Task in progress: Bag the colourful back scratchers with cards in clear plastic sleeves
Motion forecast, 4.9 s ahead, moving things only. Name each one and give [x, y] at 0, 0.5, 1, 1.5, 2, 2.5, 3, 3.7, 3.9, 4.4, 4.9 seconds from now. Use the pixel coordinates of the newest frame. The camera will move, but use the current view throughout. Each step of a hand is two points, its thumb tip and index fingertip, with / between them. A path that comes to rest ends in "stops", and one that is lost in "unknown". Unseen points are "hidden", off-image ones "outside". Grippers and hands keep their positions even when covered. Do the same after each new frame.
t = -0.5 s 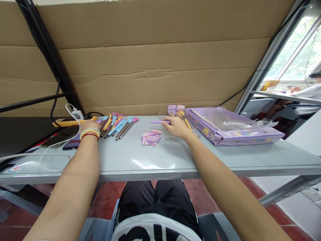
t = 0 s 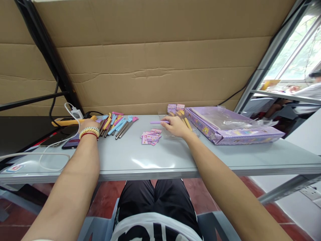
purple handle grip: [160, 123] [160, 123] [161, 122] [164, 121] [157, 112] [156, 119] [143, 116] [149, 124] [156, 126] [137, 119] [142, 122]
purple claw back scratcher with telescopic metal shaft: hidden hidden [126, 106] [165, 121] [169, 114] [175, 118] [182, 111] [184, 115] [183, 117] [162, 115] [160, 122]
right hand: [162, 122]/[161, 124] [162, 123]/[161, 125] [162, 122]/[159, 123] [155, 120]/[154, 125] [168, 106]/[162, 113] [164, 109]/[159, 119] [191, 97]/[178, 109] [174, 115]/[170, 117] [168, 118]/[164, 121] [181, 104]/[173, 113] [160, 119]/[166, 125]

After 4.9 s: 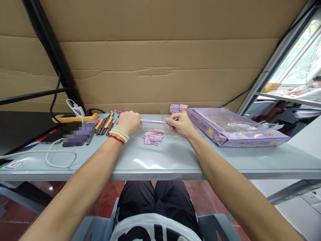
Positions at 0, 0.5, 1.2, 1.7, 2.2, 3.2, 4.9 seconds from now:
purple handle grip: [145, 121] [148, 122] [166, 117] hidden hidden hidden hidden
purple claw back scratcher with telescopic metal shaft: [164, 122] [165, 122] [182, 107] [171, 117] [164, 118] [165, 118] [168, 107]
left hand: [138, 121]/[136, 121] [144, 124]/[143, 125] [157, 121]/[156, 119] [152, 127]/[151, 128] [154, 127]/[151, 130] [158, 122]/[161, 119] [133, 110]/[134, 112]
right hand: [164, 119]/[170, 125] [164, 118]/[169, 121] [176, 106]/[173, 112] [171, 121]/[174, 126] [165, 121]/[166, 123] [167, 112]/[167, 117] unknown

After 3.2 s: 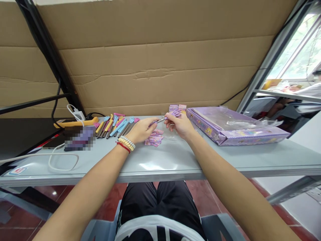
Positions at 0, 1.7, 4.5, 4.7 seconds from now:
purple claw back scratcher with telescopic metal shaft: [164, 119] [166, 108] [168, 112] [162, 121]
left hand: [157, 124]/[160, 121] [132, 113]/[134, 115] [139, 118]/[140, 120] [152, 125]/[151, 127]

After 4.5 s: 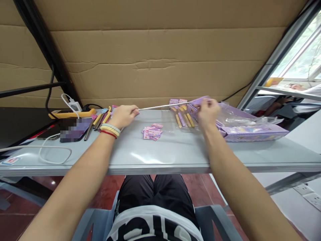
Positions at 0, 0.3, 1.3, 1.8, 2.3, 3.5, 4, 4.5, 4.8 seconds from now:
purple claw back scratcher with telescopic metal shaft: [168, 105] [162, 115] [165, 103] [173, 101] [172, 104] [160, 99] [164, 109] [179, 101] [179, 102]
left hand: [137, 111]/[138, 113] [152, 119]/[150, 121] [136, 107]/[137, 109] [106, 103]/[109, 103] [112, 105]/[113, 105] [158, 103]/[151, 108] [163, 110]/[156, 116] [162, 110]/[156, 118] [165, 114]/[158, 122]
right hand: [207, 95]/[197, 100] [168, 110]/[170, 118] [197, 95]/[192, 103] unknown

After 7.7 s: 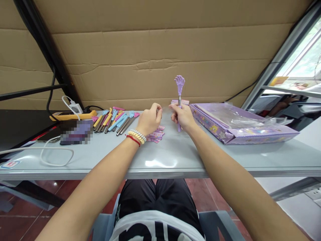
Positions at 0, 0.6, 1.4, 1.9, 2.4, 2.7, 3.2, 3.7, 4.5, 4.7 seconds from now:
purple claw back scratcher with telescopic metal shaft: [180, 101] [192, 97] [195, 99] [187, 100] [178, 104] [178, 104] [176, 105] [172, 108] stops
clear plastic sleeve: [166, 114] [163, 112] [166, 107] [152, 82] [145, 99] [138, 87] [142, 97] [149, 106] [142, 105] [139, 105]
left hand: [161, 110]/[161, 110] [166, 122]/[165, 112] [164, 109]/[160, 121] [169, 112]/[165, 95] [158, 105]/[161, 108] [154, 100]/[159, 101] [161, 112]/[157, 110] [159, 108]/[154, 107] [155, 103]/[152, 106] [151, 101]/[149, 104]
right hand: [170, 104]/[170, 108] [185, 94]/[184, 110] [183, 105]/[185, 110] [177, 110]/[179, 112] [168, 113]/[172, 107] [167, 114]/[171, 106] [165, 115]/[169, 109] [166, 118]/[166, 113] [169, 114]/[168, 117] [169, 113]/[171, 119]

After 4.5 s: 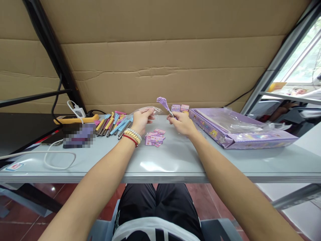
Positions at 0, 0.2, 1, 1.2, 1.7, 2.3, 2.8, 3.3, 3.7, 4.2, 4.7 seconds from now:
purple claw back scratcher with telescopic metal shaft: [171, 112] [171, 112] [167, 115] [166, 116] [165, 115] [163, 114] [158, 112] [150, 108] [148, 106] [145, 105] [147, 102]
clear plastic sleeve: [144, 110] [141, 110] [135, 110] [137, 110] [141, 108] [146, 107] [139, 103] [135, 101] [132, 95] [132, 96] [141, 98]
left hand: [156, 108]/[154, 110] [152, 106]/[150, 109] [148, 103]/[147, 108] [151, 105]/[150, 108] [157, 105]/[155, 110] [162, 107]/[159, 111] [157, 106]/[156, 110] [155, 108]/[154, 111] [158, 110]/[157, 112] [153, 108]/[152, 110] [161, 112]/[160, 115]
right hand: [170, 119]/[169, 122] [169, 118]/[171, 124] [168, 116]/[176, 124] [167, 117]/[174, 125] [166, 116]/[168, 113] [165, 114]/[166, 113] [163, 117]/[164, 115] [165, 116]/[165, 115] [163, 117]/[165, 113] [164, 120]/[165, 117] [162, 122]/[166, 115]

